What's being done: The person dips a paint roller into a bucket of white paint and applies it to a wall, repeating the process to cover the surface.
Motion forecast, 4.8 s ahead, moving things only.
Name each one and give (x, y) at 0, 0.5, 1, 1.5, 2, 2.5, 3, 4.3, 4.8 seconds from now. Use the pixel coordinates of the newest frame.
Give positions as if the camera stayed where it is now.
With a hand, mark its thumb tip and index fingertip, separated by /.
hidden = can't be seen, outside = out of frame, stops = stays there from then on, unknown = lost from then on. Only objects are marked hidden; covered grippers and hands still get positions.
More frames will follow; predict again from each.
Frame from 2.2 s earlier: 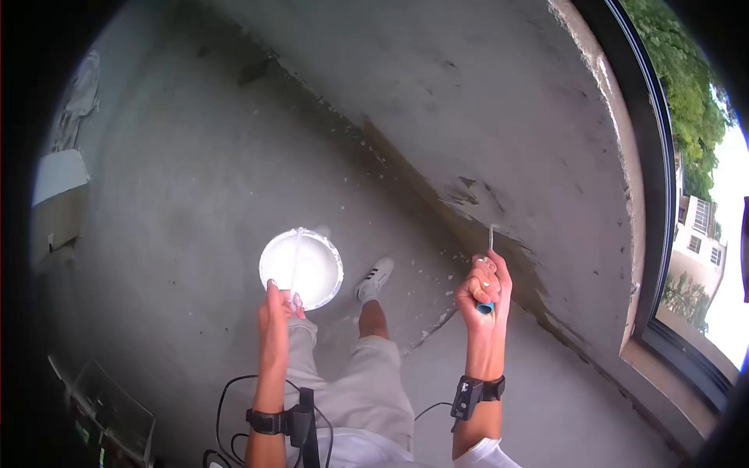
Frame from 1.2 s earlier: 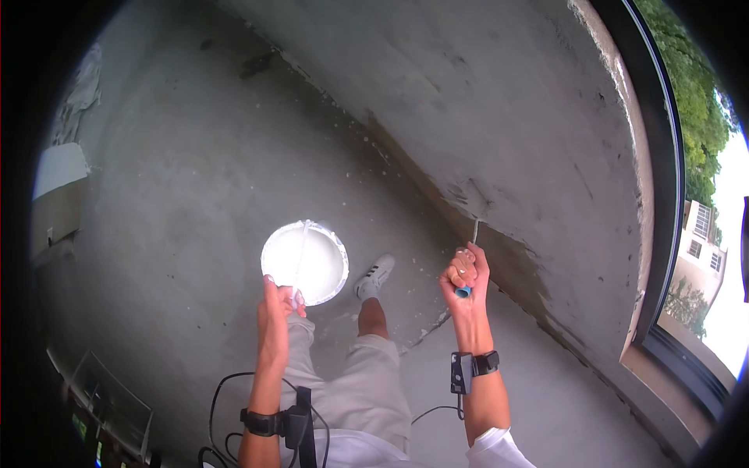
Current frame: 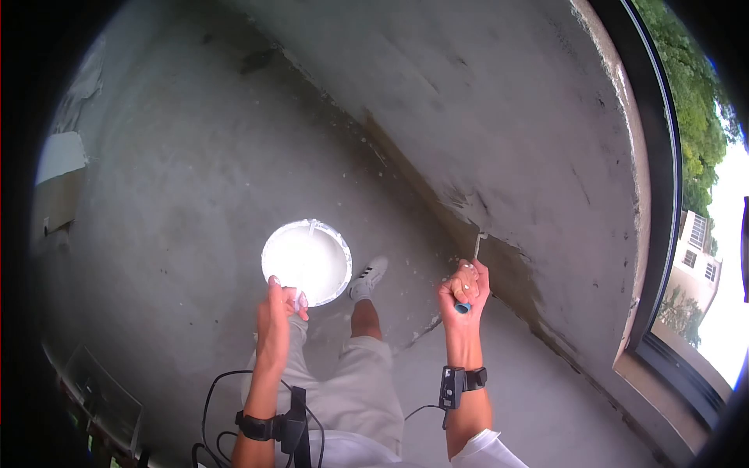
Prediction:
white paint bucket: (307, 263) (307, 265) (309, 265) (323, 299) (260, 287) (264, 188) (323, 165) (326, 195) (336, 198)
paint roller with blue handle: (476, 252) (487, 258) (485, 284) (490, 414) (424, 412) (389, 369) (402, 266) (412, 235) (481, 274)
left hand: (270, 277)/(299, 307) (273, 281)/(300, 310) (280, 278)/(310, 308) (281, 290)/(297, 315) (202, 219)/(210, 267) (232, 152)/(228, 169) (308, 150)/(304, 158) (333, 184)/(324, 184) (345, 190)/(338, 190)
right hand: (478, 260)/(480, 279) (488, 268)/(490, 288) (482, 303)/(483, 322) (469, 435)/(447, 445) (396, 433)/(389, 432) (368, 387)/(364, 389) (383, 288)/(386, 293) (390, 248)/(383, 245) (451, 283)/(444, 277)

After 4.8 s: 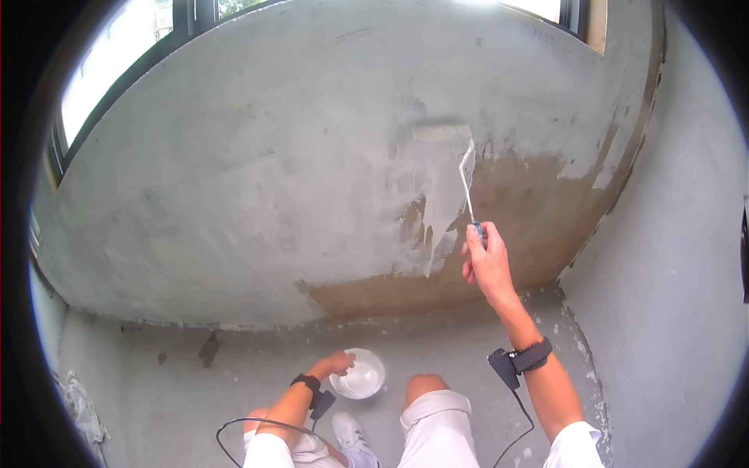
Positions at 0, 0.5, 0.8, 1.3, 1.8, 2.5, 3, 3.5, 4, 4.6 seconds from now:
paint roller with blue handle: (465, 181) (444, 245) (440, 260) (438, 250) (434, 263) (431, 257) (417, 293) (413, 267) (402, 267) (423, 261)
left hand: (354, 357)/(351, 367) (352, 366)/(349, 376) (354, 369)/(351, 378) (355, 369)/(351, 378) (358, 372)/(354, 381) (354, 375)/(352, 383) stops
right hand: (471, 227)/(469, 243) (448, 276)/(448, 290) (445, 293)/(444, 304) (440, 283)/(442, 294) (435, 296)/(434, 306) (429, 288)/(429, 298) (421, 314)/(415, 331) (415, 276)/(401, 294) (400, 284)/(389, 304) (423, 270)/(407, 287)

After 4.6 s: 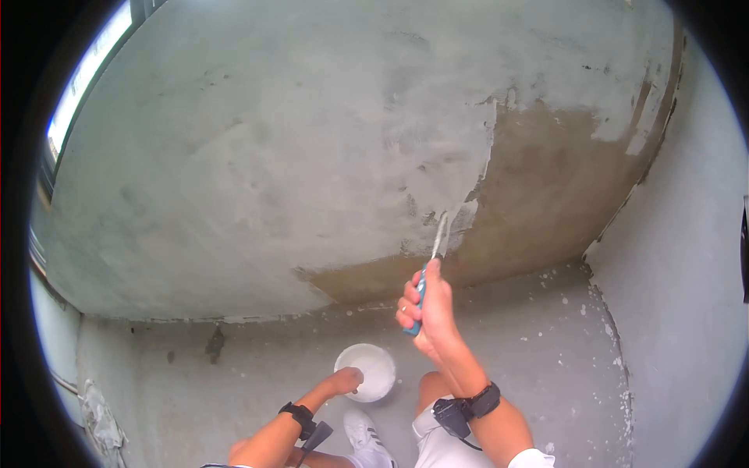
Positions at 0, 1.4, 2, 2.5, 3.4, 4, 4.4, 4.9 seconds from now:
paint roller with blue handle: (437, 246) (455, 228) (452, 159) (433, 227) (423, 219) (452, 164) outside (424, 130)
right hand: (438, 259)/(417, 282) (446, 276)/(445, 288) (451, 209)/(449, 241) (436, 262)/(436, 273) (431, 259)/(433, 268) (468, 230)/(465, 251) (451, 50)/(449, 95) (427, 184)/(422, 205)

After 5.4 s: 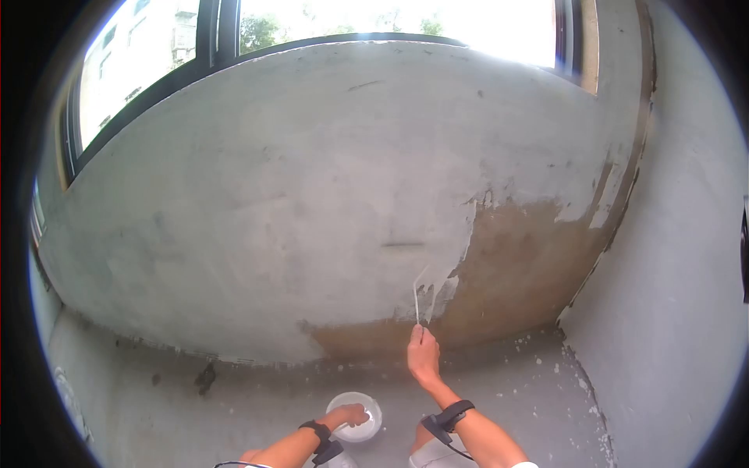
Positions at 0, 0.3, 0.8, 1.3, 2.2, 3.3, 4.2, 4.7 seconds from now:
paint roller with blue handle: (417, 290) (407, 307) (369, 291) (257, 157) (288, 206) (335, 267) (308, 269) (334, 296)
right hand: (421, 325)/(417, 335) (417, 344)/(416, 357) (410, 331)/(415, 335) (274, 201)/(286, 214) (302, 256)/(310, 264) (352, 306)/(361, 307) (324, 309)/(335, 311) (349, 332)/(355, 333)

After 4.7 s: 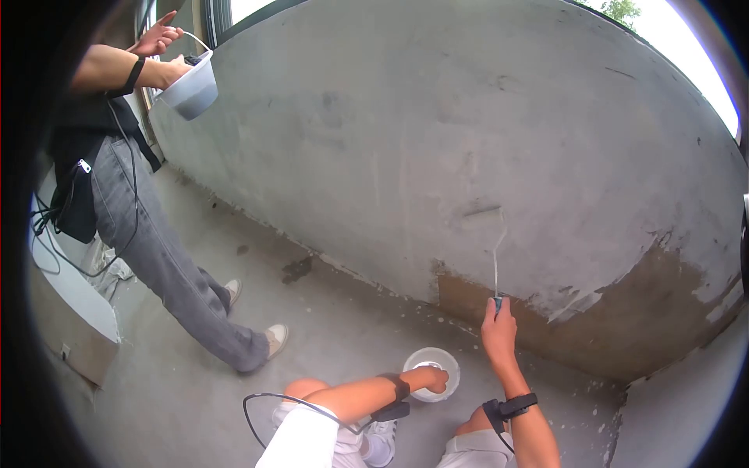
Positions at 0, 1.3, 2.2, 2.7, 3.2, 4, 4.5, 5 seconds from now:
paint roller with blue handle: (495, 257) (501, 296) (456, 270) (505, 291) (587, 351) (615, 311) (553, 342) (517, 369)
left hand: (438, 388)/(438, 384) (438, 389)/(438, 385) (435, 376)/(442, 373) (433, 375)/(439, 370) (445, 373)/(445, 371) (441, 373)/(443, 371) (436, 374)/(440, 372) (432, 375)/(438, 372)
right hand: (492, 302)/(495, 305) (497, 333)/(497, 338) (474, 306)/(472, 300) (513, 327)/(512, 319) (588, 390)/(599, 377) (615, 347)/(624, 336) (559, 362)/(563, 357) (533, 380)/(532, 383)

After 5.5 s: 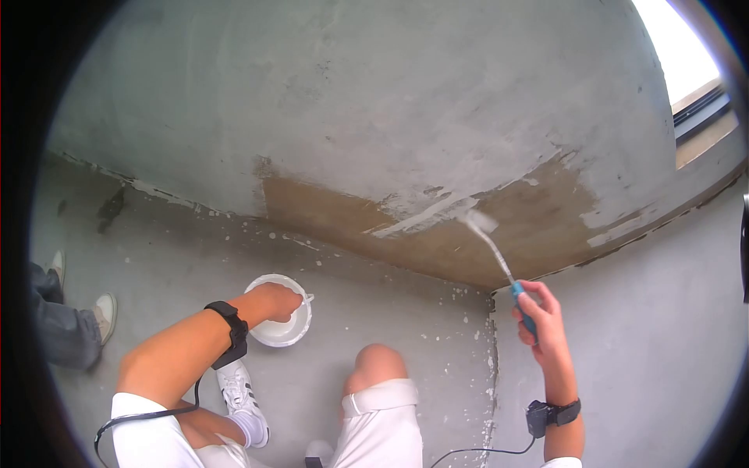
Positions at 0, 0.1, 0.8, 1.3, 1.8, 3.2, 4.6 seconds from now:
white paint bucket: (279, 310) (278, 310) (277, 309) (278, 309) (277, 308) (285, 311) (294, 308)
paint roller with blue handle: (500, 260) (520, 244) (469, 247) (472, 258) (438, 252) (439, 260) (441, 250)
left hand: (281, 314)/(287, 310) (281, 313)/(288, 309) (282, 314)/(288, 310) (281, 314)/(286, 310) (284, 312)/(290, 309) (288, 318)/(294, 315) (296, 310)/(297, 308)
right hand: (522, 296)/(517, 287) (539, 285)/(536, 275) (467, 283)/(466, 280) (483, 292)/(468, 300) (443, 277)/(435, 281) (449, 278)/(436, 283) (433, 279)/(422, 294)

